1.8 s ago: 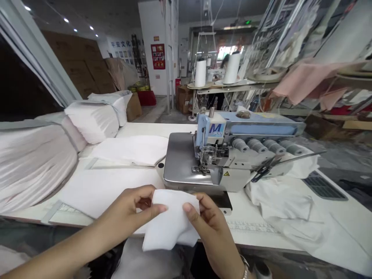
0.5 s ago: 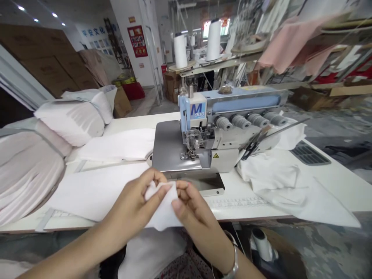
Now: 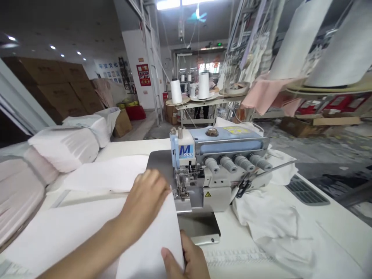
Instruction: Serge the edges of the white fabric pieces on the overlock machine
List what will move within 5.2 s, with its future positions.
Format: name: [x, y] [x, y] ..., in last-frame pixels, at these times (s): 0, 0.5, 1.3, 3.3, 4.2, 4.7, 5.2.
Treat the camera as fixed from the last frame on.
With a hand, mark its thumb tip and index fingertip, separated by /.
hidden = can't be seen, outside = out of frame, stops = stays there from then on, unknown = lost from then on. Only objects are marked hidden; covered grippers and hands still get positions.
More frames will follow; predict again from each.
white rounded fabric piece: [156, 244] [180, 229] [163, 226] [157, 208] [153, 195] [147, 178] [145, 259]
left hand: [169, 189]/[168, 189] [178, 223]/[186, 198] [142, 235]/[145, 228] [161, 220]/[178, 213] [177, 253]/[188, 212] [157, 183]/[173, 184] [194, 267]/[207, 242]

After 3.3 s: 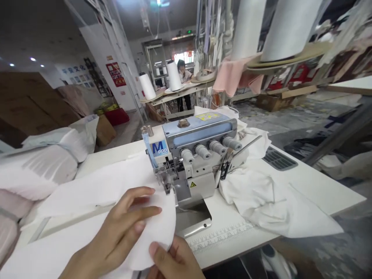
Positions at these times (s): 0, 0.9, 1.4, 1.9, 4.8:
white rounded fabric piece: [142, 213] [135, 201] [131, 185] [147, 261] [75, 191]
left hand: [141, 226]/[161, 213] [161, 254]/[172, 209] [137, 188]/[156, 184] [181, 262]/[193, 233] [67, 194]/[77, 181]
right hand: [153, 239]/[143, 244] [166, 220]/[162, 233] [167, 232]/[162, 238] [182, 217]/[175, 214] unknown

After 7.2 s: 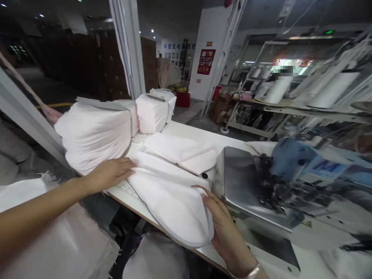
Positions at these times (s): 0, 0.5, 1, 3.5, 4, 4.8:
white rounded fabric piece: [171, 198] [213, 260] [258, 264] [265, 243] [270, 250] [256, 245]
left hand: [136, 172]/[138, 169] [234, 210]/[219, 212] [262, 232]/[254, 243] [265, 226]/[282, 208] [288, 229]/[286, 216] [255, 269]/[246, 237]
right hand: [200, 191]/[194, 188] outside/[236, 230] [286, 254]/[268, 249] unknown

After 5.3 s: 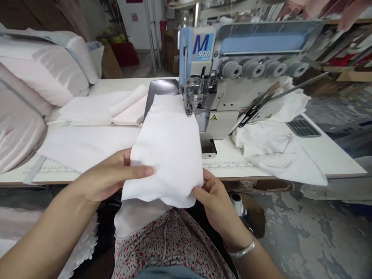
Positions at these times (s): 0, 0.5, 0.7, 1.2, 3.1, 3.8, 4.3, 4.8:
white rounded fabric piece: [167, 155] [168, 147] [171, 146] [168, 158] [172, 117] [165, 109] [164, 111] [154, 94]
left hand: [157, 171]/[164, 154] [150, 179]/[158, 171] [147, 179]/[156, 177] [150, 190]/[156, 180] [165, 112]/[175, 107] [185, 142]/[193, 123] [182, 133]/[193, 122] [174, 114]/[191, 117]
right hand: [187, 188]/[187, 173] [188, 169]/[189, 156] [189, 167]/[189, 156] [175, 199]/[170, 189] [178, 135]/[166, 150] [173, 142]/[174, 135] [182, 143]/[177, 157] [192, 133]/[181, 142]

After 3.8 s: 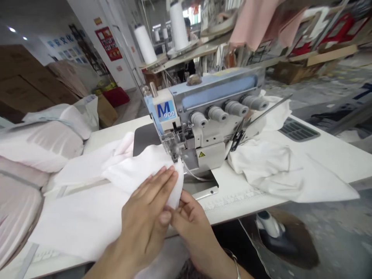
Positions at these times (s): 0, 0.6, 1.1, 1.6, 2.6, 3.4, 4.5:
white rounded fabric piece: [145, 172] [145, 174] [131, 162] [125, 173] [149, 274] [153, 272] outside
left hand: [169, 217]/[178, 176] [164, 205]/[178, 175] [153, 180]/[175, 168] [152, 196]/[158, 173] [118, 271]/[123, 259] outside outside
right hand: [162, 206]/[163, 192] [172, 201]/[172, 218] [180, 186]/[174, 194] unknown

